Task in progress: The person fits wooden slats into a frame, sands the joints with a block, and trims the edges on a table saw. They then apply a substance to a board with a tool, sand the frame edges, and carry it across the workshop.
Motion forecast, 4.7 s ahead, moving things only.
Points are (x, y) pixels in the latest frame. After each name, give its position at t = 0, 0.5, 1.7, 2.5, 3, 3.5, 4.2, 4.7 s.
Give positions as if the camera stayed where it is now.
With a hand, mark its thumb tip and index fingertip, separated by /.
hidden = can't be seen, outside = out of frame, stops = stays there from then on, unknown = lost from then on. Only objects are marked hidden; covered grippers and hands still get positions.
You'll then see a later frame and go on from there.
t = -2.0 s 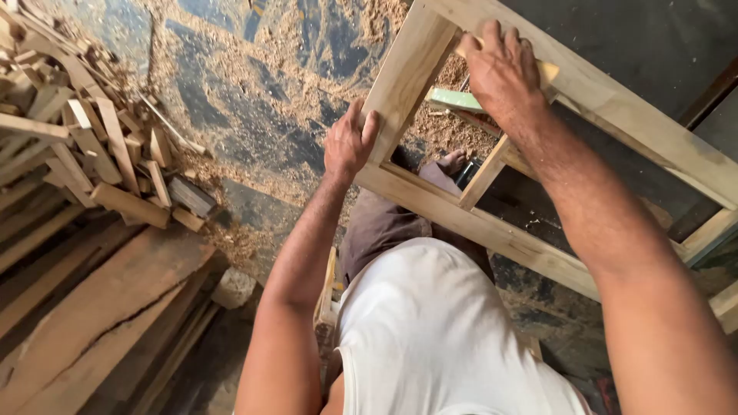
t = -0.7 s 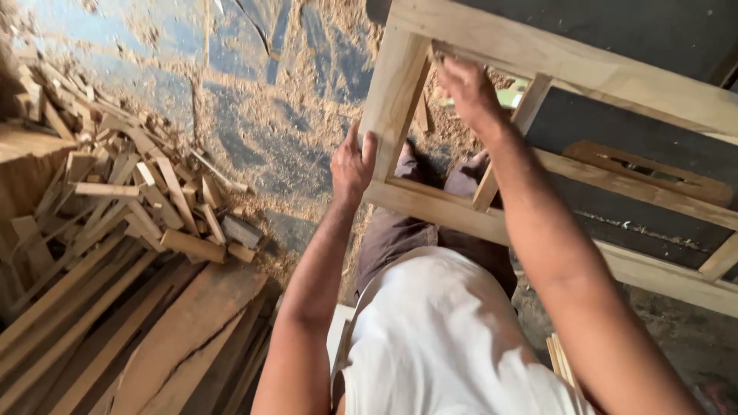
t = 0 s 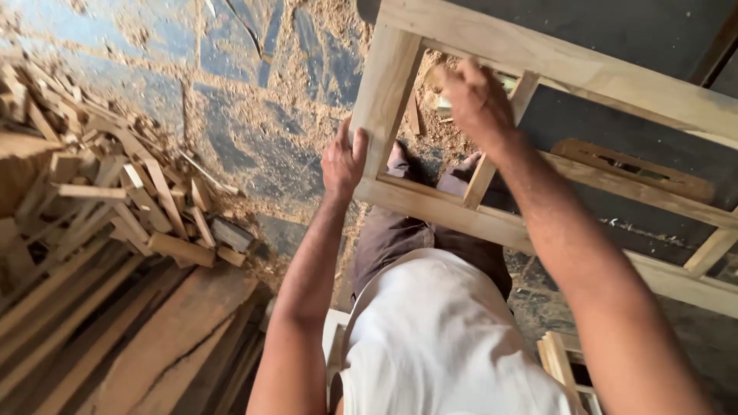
wooden window frame: (634, 191) (586, 181) (589, 194) (541, 207) (539, 209) (596, 188) (576, 169) (576, 168)
flat wooden applicator stick: (444, 81) (486, 52) (420, 59) (418, 64) (405, 161) (446, 198) (405, 172) (413, 180)
left hand: (361, 131)/(349, 117) (362, 131)/(350, 123) (360, 130)/(346, 117) (344, 134)/(331, 119) (316, 140)/(325, 124) (324, 130)/(335, 121) stops
right hand: (446, 85)/(436, 77) (454, 72)/(442, 53) (416, 67)/(412, 49) (399, 65)/(400, 54) (393, 164)/(392, 152) (441, 193)/(432, 178) (390, 173)/(399, 174) (400, 175)/(401, 170)

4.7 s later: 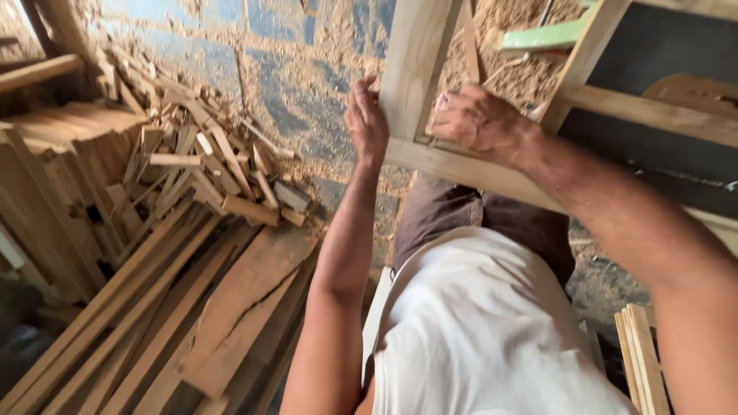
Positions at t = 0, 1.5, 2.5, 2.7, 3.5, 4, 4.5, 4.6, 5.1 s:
wooden window frame: (675, 118) (707, 124) outside outside outside outside outside stops
flat wooden applicator stick: (455, 141) (709, 276) outside outside outside outside outside outside outside
left hand: (357, 86)/(372, 78) (394, 95)/(382, 82) outside outside outside outside outside outside outside
right hand: (440, 135)/(441, 129) (715, 291)/(717, 266) outside outside outside outside outside outside outside

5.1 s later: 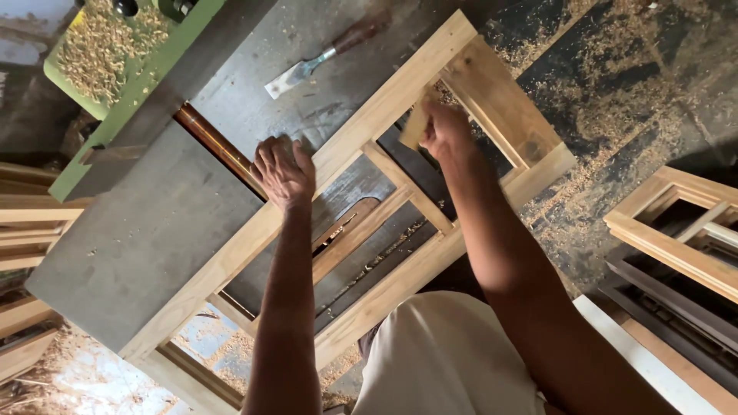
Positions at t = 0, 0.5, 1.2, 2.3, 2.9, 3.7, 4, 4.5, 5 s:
flat wooden applicator stick: (417, 120) (457, 84) (458, 74) (455, 73) (505, 145) outside (463, 30) (598, 200) (567, 246)
left hand: (298, 142)/(281, 138) (295, 143)/(280, 137) (301, 139)/(277, 135) (299, 144)/(278, 141) (295, 139)/(277, 136) (295, 142)/(279, 139) (295, 142)/(281, 138) (294, 141)/(279, 139) (304, 168)/(298, 159)
right hand: (427, 97)/(428, 103) (443, 107)/(449, 84) (455, 95)/(453, 79) (452, 92)/(452, 79) (504, 154)/(500, 138) (506, 25)/(500, 27) (462, 44)/(463, 38) (574, 201)/(573, 196) (561, 230)/(551, 223)

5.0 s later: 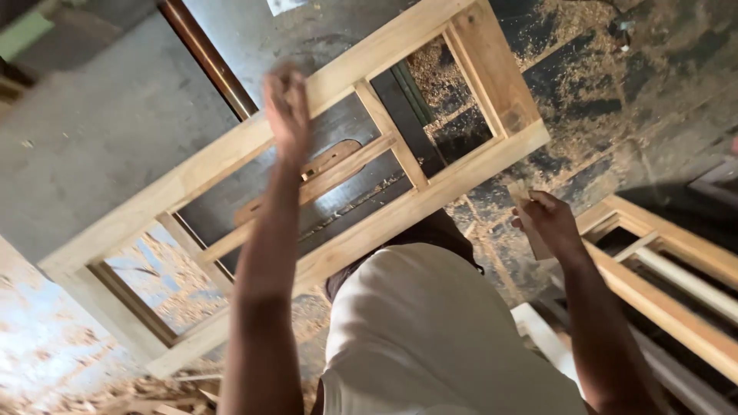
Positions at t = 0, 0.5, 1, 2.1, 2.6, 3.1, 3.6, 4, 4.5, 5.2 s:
wooden window frame: (306, 194) (306, 194) (306, 194) (300, 200) (297, 200) (298, 202) (292, 205) (291, 206) (300, 203) (303, 200)
flat wooden applicator stick: (529, 219) (509, 264) (551, 194) (532, 160) (528, 176) (561, 138) (477, 6) (490, 1) (511, 3) outside
left hand: (298, 77)/(292, 70) (317, 259)/(327, 236) (488, 262)/(486, 233) (429, 225)/(389, 184) (428, 219)/(390, 182) (429, 220)/(390, 184) (372, 184)/(337, 190) stops
right hand: (526, 202)/(519, 197) (503, 246)/(498, 238) (557, 191)/(545, 184) (522, 155)/(522, 142) (515, 169)/(513, 161) (543, 134)/(535, 138) (478, 21)/(464, 1) (465, 13)/outside (482, 10)/outside outside

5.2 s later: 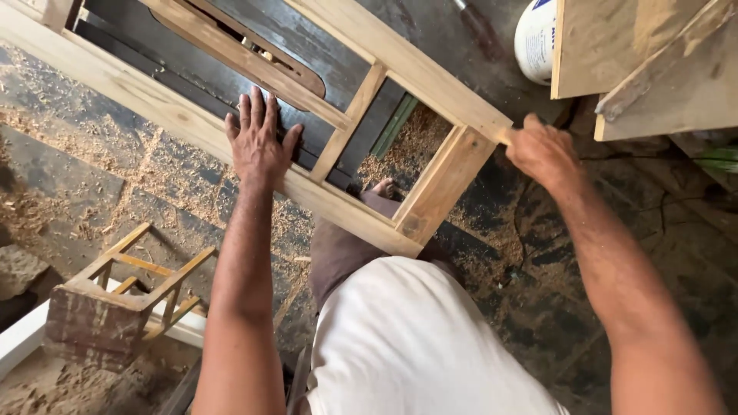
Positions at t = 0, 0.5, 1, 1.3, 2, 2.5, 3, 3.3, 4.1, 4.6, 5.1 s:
wooden window frame: (236, 58) (239, 57) (250, 66) (236, 51) stops
flat wooden applicator stick: (510, 138) (503, 125) (488, 215) (480, 246) (398, 209) (398, 234) (390, 246) (396, 248) (428, 250) (438, 256) (429, 246)
left hand: (300, 124)/(267, 90) (299, 125)/(269, 91) (285, 119)/(261, 93) (248, 138)/(200, 143) (275, 154)/(277, 134) (309, 169)/(309, 159) (305, 170)/(312, 163) (310, 163)/(312, 152) (317, 159)/(311, 159) (269, 119)/(273, 141) (316, 165)/(327, 157)
right hand: (509, 146)/(511, 136) (506, 141)/(507, 133) (486, 201)/(478, 187) (479, 235)/(471, 217) (398, 213)/(394, 200) (396, 238)/(399, 225) (389, 250)/(390, 240) (395, 252)/(392, 246) (428, 256)/(423, 250) (438, 253)/(434, 242) (429, 242)/(426, 231)

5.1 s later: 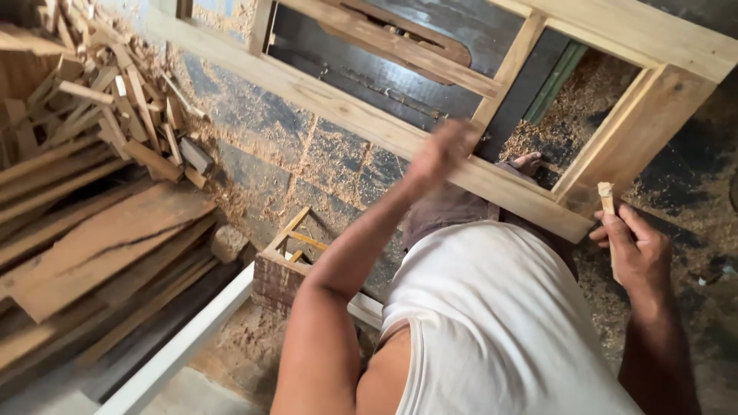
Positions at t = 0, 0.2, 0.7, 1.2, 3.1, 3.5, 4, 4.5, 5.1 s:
wooden window frame: (386, 41) (386, 41) (386, 41) (386, 41) (437, 15) outside (392, 73) (401, 65) (403, 65)
flat wooden applicator stick: (609, 217) (602, 218) (599, 216) (563, 182) outside outside (652, 238) (658, 225) (658, 194)
left hand: (464, 138)/(475, 127) (433, 136)/(442, 131) (371, 129)/(377, 141) (326, 127)/(336, 143) outside outside outside outside outside
right hand: (609, 212)/(602, 200) (603, 213)/(593, 207) (598, 207)/(588, 203) (557, 184)/(555, 179) outside outside (686, 222)/(684, 210) (688, 208)/(687, 195) (679, 171)/(653, 155)

